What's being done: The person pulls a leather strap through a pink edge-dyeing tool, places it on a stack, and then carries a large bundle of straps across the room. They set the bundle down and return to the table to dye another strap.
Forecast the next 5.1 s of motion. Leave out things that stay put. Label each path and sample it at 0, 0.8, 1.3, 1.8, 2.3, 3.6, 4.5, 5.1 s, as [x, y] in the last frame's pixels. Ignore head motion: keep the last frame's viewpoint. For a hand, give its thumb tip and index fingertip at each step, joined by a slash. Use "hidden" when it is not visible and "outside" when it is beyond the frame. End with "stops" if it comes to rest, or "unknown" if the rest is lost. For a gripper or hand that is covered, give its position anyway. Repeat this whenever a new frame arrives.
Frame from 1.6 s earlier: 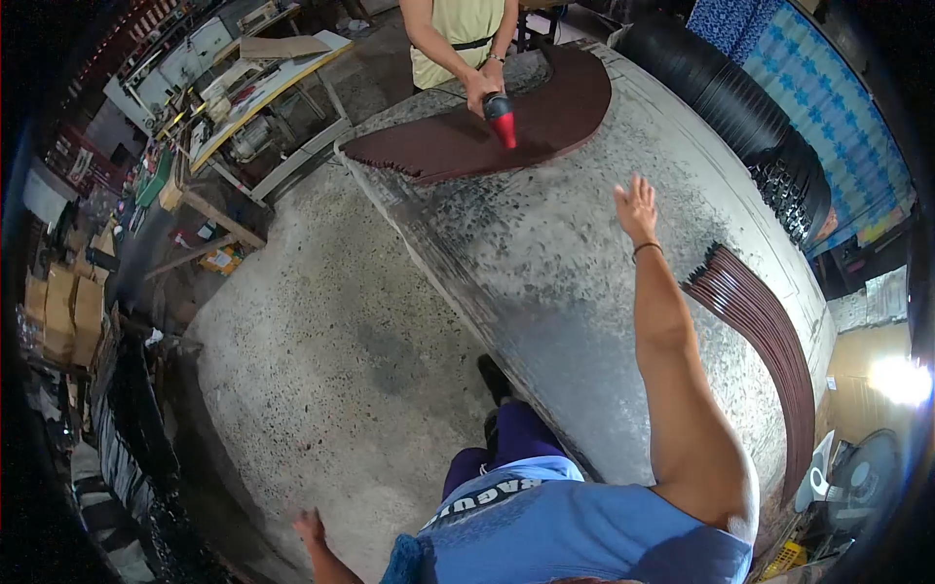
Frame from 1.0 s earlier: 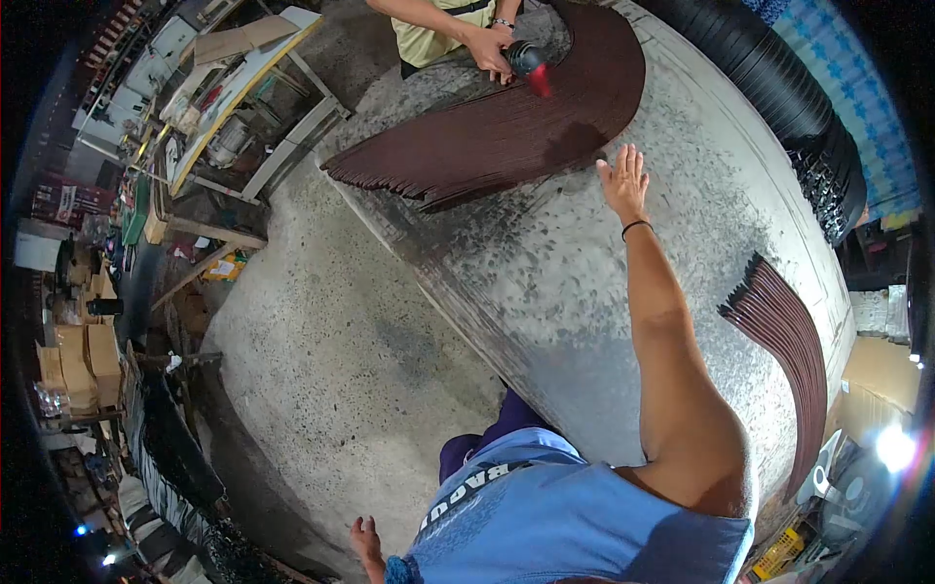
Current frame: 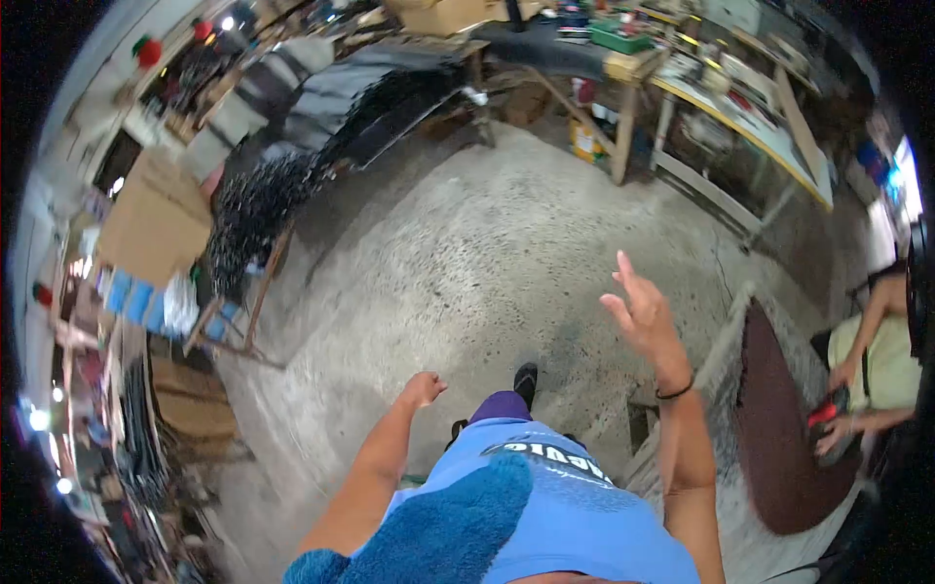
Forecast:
left hand: [446, 387]/[437, 389] [441, 354]/[437, 356] [483, 285]/[477, 289] [545, 265]/[538, 268] [567, 229]/[565, 232] [668, 183]/[672, 182] [748, 185]/[745, 186] [797, 198]/[793, 194]
right hand: [602, 302]/[619, 253] [551, 272]/[556, 265] [721, 445]/[735, 459] [769, 441]/[785, 460] [694, 284]/[698, 285] [849, 498]/[826, 540] [679, 244]/[673, 249] [716, 294]/[715, 302]

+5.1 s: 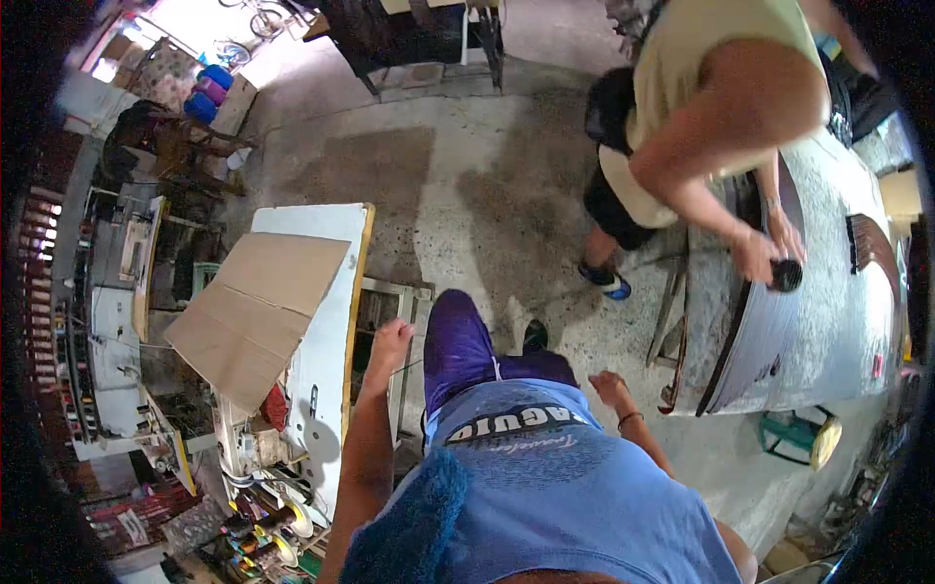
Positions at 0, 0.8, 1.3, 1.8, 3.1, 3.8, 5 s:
bundle of brown leather straps: [422, 10] [422, 10] [422, 10] [422, 10] outside outside [381, 87]
left hand: [412, 327]/[404, 332] [488, 160]/[483, 162] [414, 155]/[410, 164] [397, 133]/[392, 141] outside outside outside/[446, 19]
right hand: [588, 387]/[596, 383] [647, 287]/[650, 291] [566, 144]/[572, 148] [560, 145]/[568, 149] outside outside [275, 33]/[304, 33]

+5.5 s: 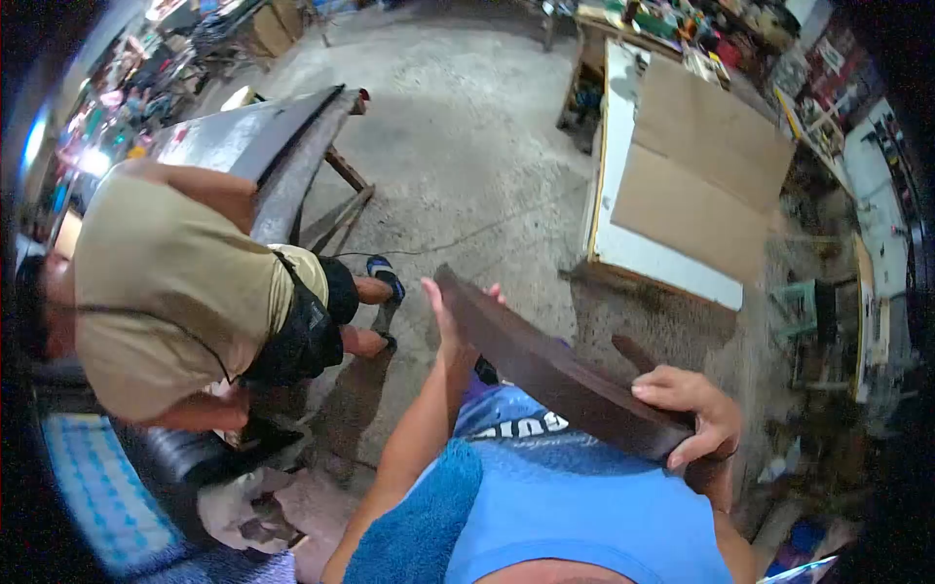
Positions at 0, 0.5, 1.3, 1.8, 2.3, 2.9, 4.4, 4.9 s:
bundle of brown leather straps: [584, 394] [584, 236] [576, 54] [545, 21] [475, 3] outside outside outside
left hand: [418, 284]/[480, 283] [467, 138]/[492, 161] outside/[495, 15] [489, 1]/[508, 16] [422, 13]/[438, 24] [391, 9]/[401, 17] outside outside
right hand: [674, 475]/[638, 394] [671, 318]/[635, 253] [660, 114]/[622, 103] [565, 19]/[572, 35] outside outside outside outside/[301, 5]

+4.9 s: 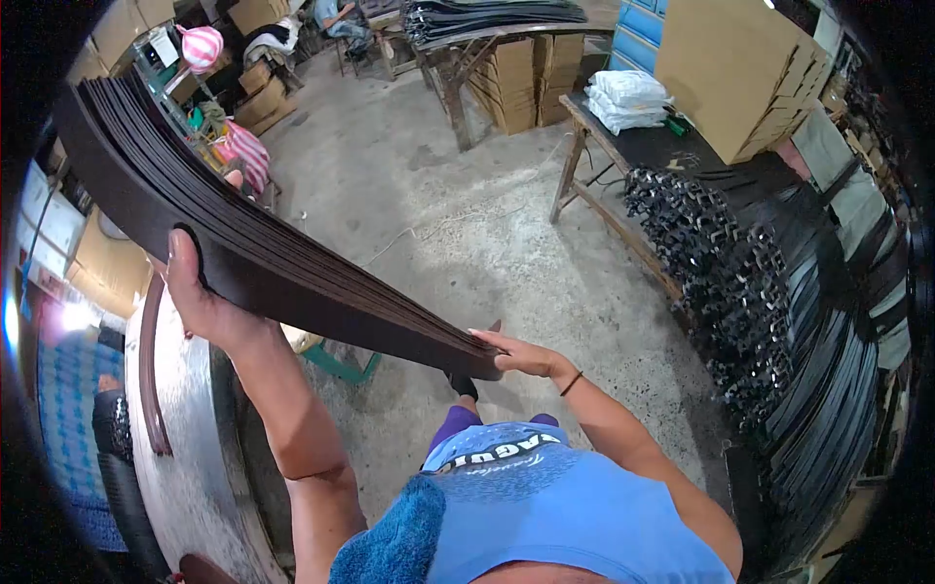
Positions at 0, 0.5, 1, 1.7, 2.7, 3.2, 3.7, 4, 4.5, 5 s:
bundle of brown leather straps: [343, 304] [260, 120] [281, 81] [270, 89] [247, 66] [217, 65] [178, 120] [149, 161] [119, 214] [122, 206]
left hand: [169, 238]/[193, 180] [272, 125]/[230, 106] [285, 89]/[261, 89] [252, 84]/[243, 84] [260, 73]/[246, 56] [217, 74]/[198, 53] [200, 146]/[176, 137] [200, 217]/[180, 227] [204, 284]/[189, 314] [170, 296]/[151, 322]
right hand: [494, 367]/[471, 331] [403, 172]/[404, 160] [300, 72]/[289, 63] [354, 80]/[356, 84] [248, 51]/[227, 60] [210, 54]/[198, 52] [174, 80]/[158, 79] [156, 103]/[137, 105] [136, 120]/[114, 121] [124, 137]/[105, 139]

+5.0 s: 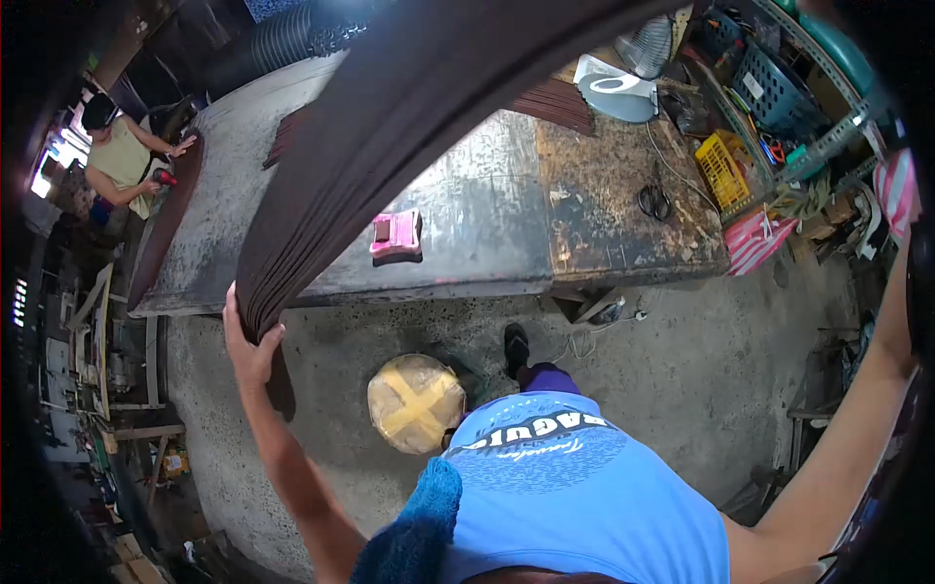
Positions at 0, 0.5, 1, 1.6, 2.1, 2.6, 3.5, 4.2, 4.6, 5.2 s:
bundle of brown leather straps: [416, 73] [426, 147] [367, 163] [376, 181] [362, 185] [312, 199] [373, 180] [405, 169] stops
left hand: [278, 325]/[233, 283] [293, 235]/[285, 202] [284, 221]/[281, 189] [377, 191]/[367, 161] [287, 210]/[276, 201] [255, 244]/[241, 237] [265, 227]/[254, 220] [335, 199]/[325, 180] [323, 205]/[315, 186] [284, 238]/[267, 210]

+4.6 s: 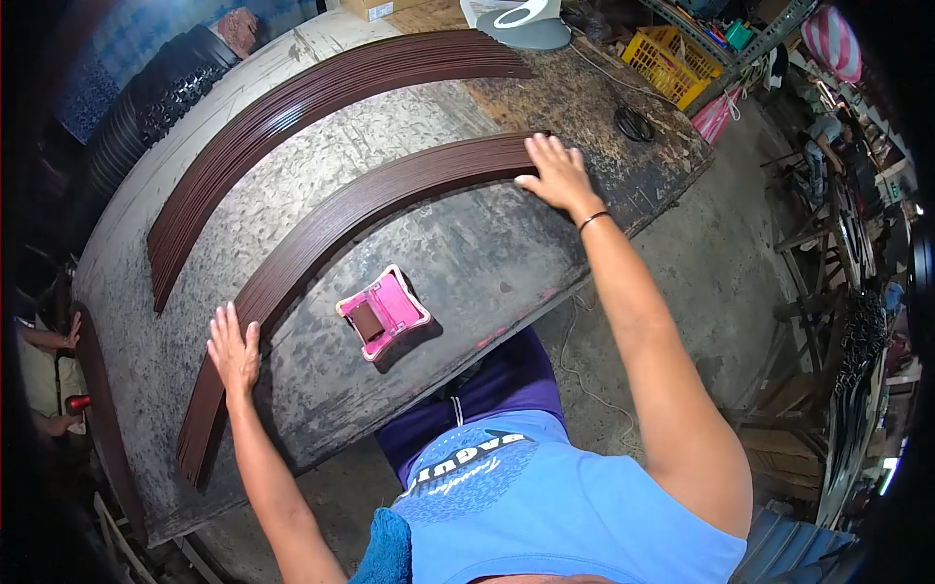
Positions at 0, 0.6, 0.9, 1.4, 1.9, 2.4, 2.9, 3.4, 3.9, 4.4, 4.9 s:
bundle of brown leather straps: [333, 219] [337, 216] [308, 229] [324, 215] [324, 217] [323, 217] [329, 212] [327, 214] [320, 218] [312, 221] [309, 226]
left hand: [253, 325]/[227, 304] [235, 394]/[192, 371] [217, 385]/[179, 363] [263, 404]/[222, 395] [248, 400]/[215, 395] stops
right hand: [519, 181]/[531, 139] [442, 201]/[430, 142] [435, 192]/[416, 142] [432, 215]/[431, 177] [437, 217]/[435, 185] [543, 131]/[545, 123] [540, 138]/[540, 135] [536, 135]/[539, 138] [536, 131]/[533, 131] [537, 129]/[541, 130] [544, 134]/[542, 134]

